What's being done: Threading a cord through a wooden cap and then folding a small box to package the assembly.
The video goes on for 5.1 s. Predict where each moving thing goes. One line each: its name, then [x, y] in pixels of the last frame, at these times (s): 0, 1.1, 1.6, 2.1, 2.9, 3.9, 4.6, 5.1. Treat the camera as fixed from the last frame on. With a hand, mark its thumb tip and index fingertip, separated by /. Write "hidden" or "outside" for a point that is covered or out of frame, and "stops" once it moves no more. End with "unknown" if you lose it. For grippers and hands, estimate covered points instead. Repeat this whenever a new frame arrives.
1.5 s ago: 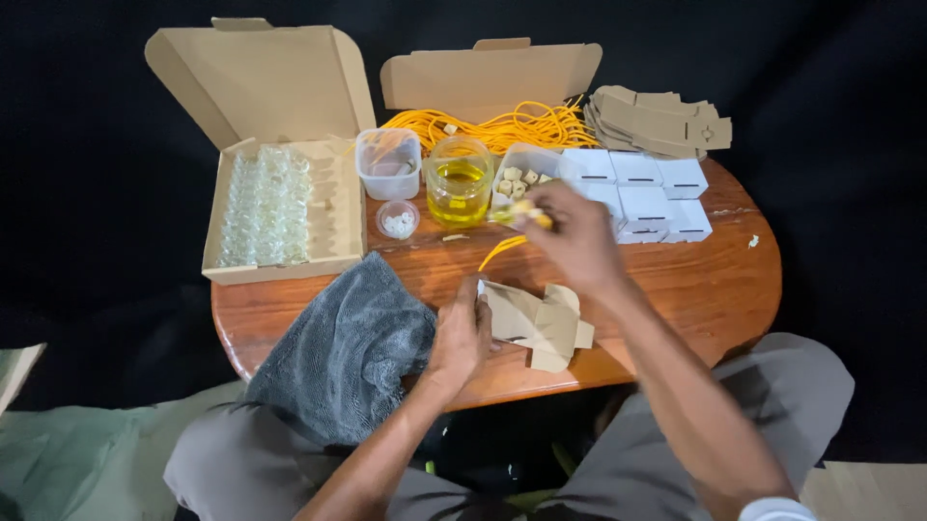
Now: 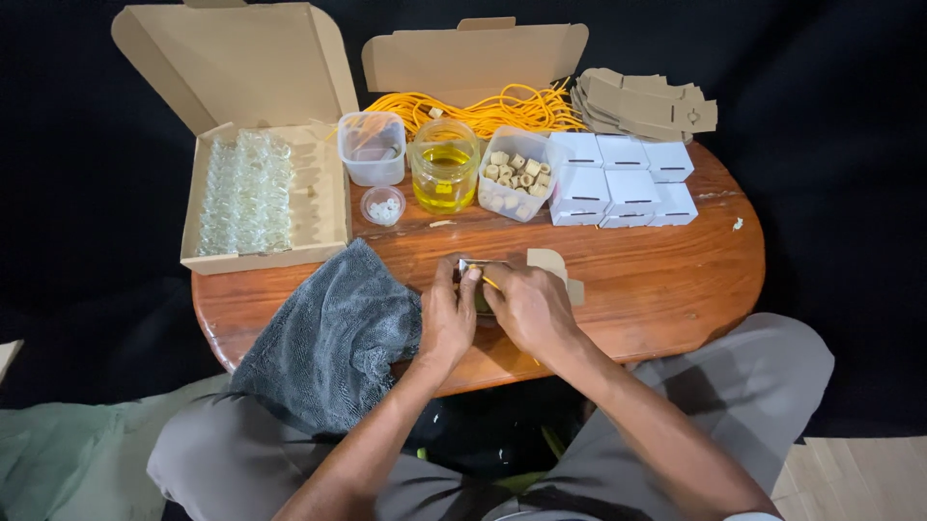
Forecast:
small white folding cardboard box: [481, 287] [474, 284] [488, 284] [489, 292] [490, 284] [484, 277] [485, 288] [517, 285]
small bottle with wooden cap and orange cord: [485, 282] hidden [478, 290] [483, 296] [475, 287] [468, 283] [466, 280] [510, 284]
left hand: [473, 270]/[469, 256] [455, 262]/[465, 255] [459, 263]/[466, 258] [465, 264]/[470, 259] [469, 260]/[466, 254] [454, 260]/[448, 251] [465, 276]/[462, 265] [499, 286]/[491, 249]
right hand: [486, 287]/[487, 286] [473, 279]/[469, 285] [516, 289]/[504, 281] [494, 295]/[502, 295] [529, 271]/[511, 252] [553, 271]/[565, 246] [494, 332]/[494, 238] [512, 325]/[518, 248]

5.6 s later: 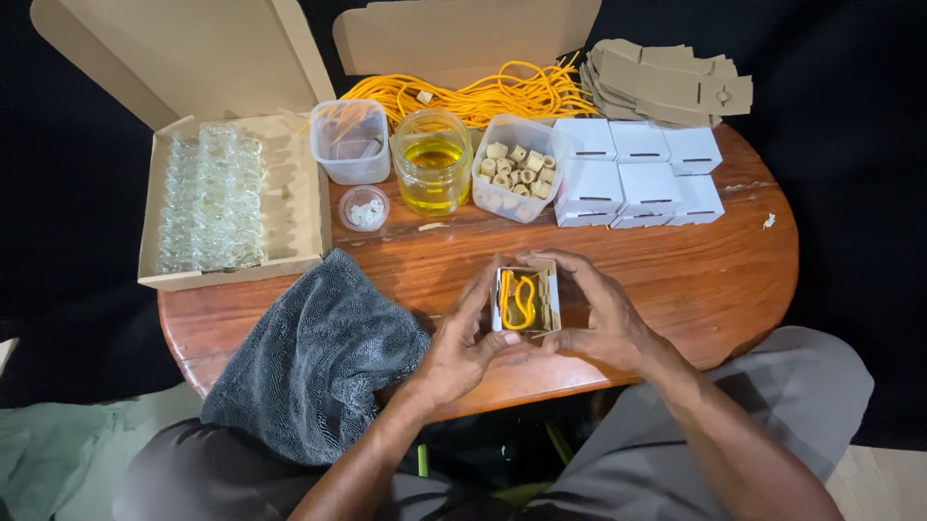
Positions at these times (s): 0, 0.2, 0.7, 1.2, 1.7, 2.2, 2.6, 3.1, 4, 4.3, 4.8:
small white folding cardboard box: [526, 298] [526, 296] [526, 296] [530, 298] [530, 298] [525, 298] [528, 298] [530, 296] [521, 301] [521, 304] [508, 308]
right hand: [538, 350]/[539, 252] [535, 345]/[539, 246] [532, 334]/[543, 250] [538, 344]/[543, 254] [542, 344]/[547, 252] [535, 338]/[534, 256] [539, 337]/[541, 252] [544, 331]/[547, 250] [529, 340]/[532, 259] [530, 341]/[521, 264] [507, 343]/[517, 266]

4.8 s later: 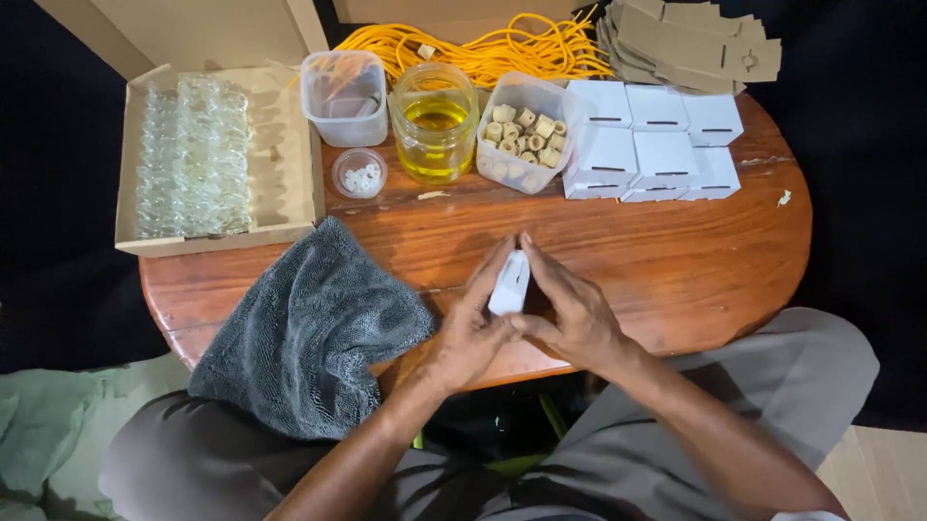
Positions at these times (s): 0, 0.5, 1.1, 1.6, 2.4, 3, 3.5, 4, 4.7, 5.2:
small white folding cardboard box: [511, 284] [514, 287] [514, 283] [507, 286] [522, 287] [531, 286] [523, 275] [514, 270] [768, 163] [731, 157]
left hand: [531, 319]/[511, 240] [535, 321]/[517, 242] [512, 309]/[507, 243] [527, 311]/[509, 246] [492, 275]/[498, 230] [513, 279]/[511, 269] [522, 289]/[494, 240] [506, 278]/[483, 242] [497, 284]/[511, 287] [494, 286]/[508, 285]
right hand: [508, 320]/[522, 240] [509, 323]/[520, 265] [503, 328]/[512, 271] [495, 335]/[510, 247] [514, 322]/[513, 261] [539, 253]/[521, 265] [535, 267]/[519, 239] [528, 281]/[522, 221] [787, 167]/[798, 148] [744, 162]/[746, 175]

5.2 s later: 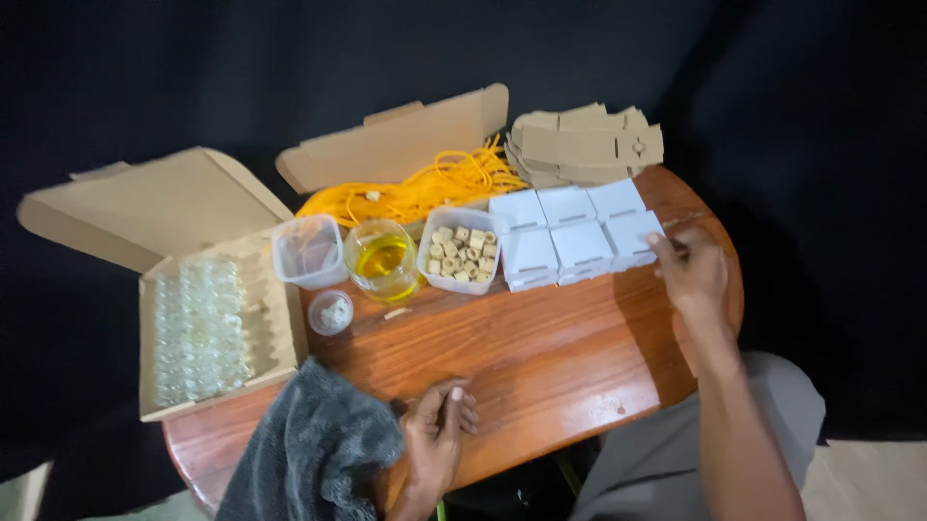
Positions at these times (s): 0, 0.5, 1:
left hand: [455, 391]/[468, 386] [218, 350]/[238, 310] [221, 315]/[203, 298]
right hand: [652, 236]/[660, 244] [510, 350]/[495, 335] [491, 354]/[509, 358]

